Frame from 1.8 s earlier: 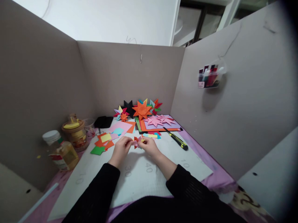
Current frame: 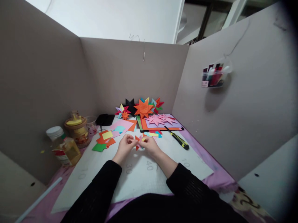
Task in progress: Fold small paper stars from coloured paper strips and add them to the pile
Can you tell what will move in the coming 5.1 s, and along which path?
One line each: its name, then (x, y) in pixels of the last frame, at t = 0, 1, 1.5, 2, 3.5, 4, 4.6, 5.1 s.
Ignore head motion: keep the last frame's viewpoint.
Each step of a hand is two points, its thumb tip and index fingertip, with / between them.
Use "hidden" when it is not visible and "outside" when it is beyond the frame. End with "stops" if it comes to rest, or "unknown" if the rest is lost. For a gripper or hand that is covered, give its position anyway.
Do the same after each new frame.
small multicoloured paper star: (139, 142) (138, 141) (134, 146) (135, 148) (136, 140) (132, 138) (133, 137) (135, 139)
left hand: (137, 140)/(132, 139) (134, 136)/(132, 137) (135, 144)/(132, 141) (137, 147)/(133, 141) (135, 141)/(131, 135) (131, 136)/(127, 135) (131, 136)/(125, 133) (133, 139)/(128, 134)
right hand: (139, 142)/(142, 146) (139, 142)/(141, 143) (135, 147)/(137, 149) (135, 147)/(138, 148) (145, 133)/(139, 138) (135, 142)/(136, 143) (137, 140)/(138, 141) (140, 139)/(141, 141)

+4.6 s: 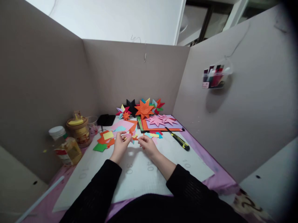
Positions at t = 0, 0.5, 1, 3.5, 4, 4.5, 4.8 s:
small multicoloured paper star: (134, 138) (136, 139) (137, 143) (141, 139) (141, 139) (141, 138) (137, 141)
left hand: (132, 137)/(126, 133) (134, 140)/(129, 134) (137, 143)/(134, 137) unknown
right hand: (138, 140)/(139, 141) (141, 139)/(141, 142) (140, 139)/(140, 138) (142, 141)/(143, 142) (142, 140)/(143, 142) (143, 139)/(145, 142) (140, 143)/(142, 143)

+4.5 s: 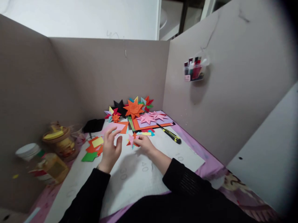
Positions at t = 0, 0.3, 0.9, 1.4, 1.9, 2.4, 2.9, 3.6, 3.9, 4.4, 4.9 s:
small multicoloured paper star: (132, 140) (128, 145) (129, 145) (130, 146) (130, 147) (130, 148) (128, 144) (128, 147) (128, 146) (125, 143) (128, 143)
left hand: (120, 138)/(120, 132) (124, 142)/(126, 143) (126, 145)/(127, 149) (120, 141)/(125, 143) (129, 148)/(129, 142) (124, 148)/(127, 142) (125, 147)/(126, 147) (128, 150)/(127, 147) (129, 150)/(127, 146) (126, 145)/(124, 144) (129, 146)/(125, 144)
right hand: (135, 141)/(137, 144) (132, 145)/(134, 146) (132, 140)/(131, 146) (132, 147)/(134, 148) (132, 148)/(134, 149) (132, 148)/(133, 149) (133, 138)/(131, 146) (130, 147)/(131, 146) (129, 146)/(131, 147) (127, 148)/(128, 145) (131, 144)/(134, 145)

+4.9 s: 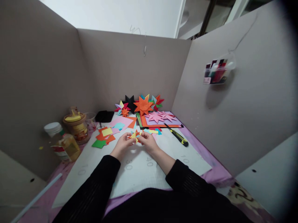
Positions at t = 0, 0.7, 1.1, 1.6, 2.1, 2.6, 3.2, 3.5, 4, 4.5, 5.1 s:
right hand: (138, 138)/(142, 139) (139, 138)/(139, 139) (139, 138)/(139, 138) (138, 137)/(138, 138) (140, 133)/(139, 138) (140, 136)/(140, 137) (143, 133)/(138, 136) (137, 140)/(137, 137) (134, 140)/(135, 138) (136, 139)/(138, 139) (137, 138)/(137, 137)

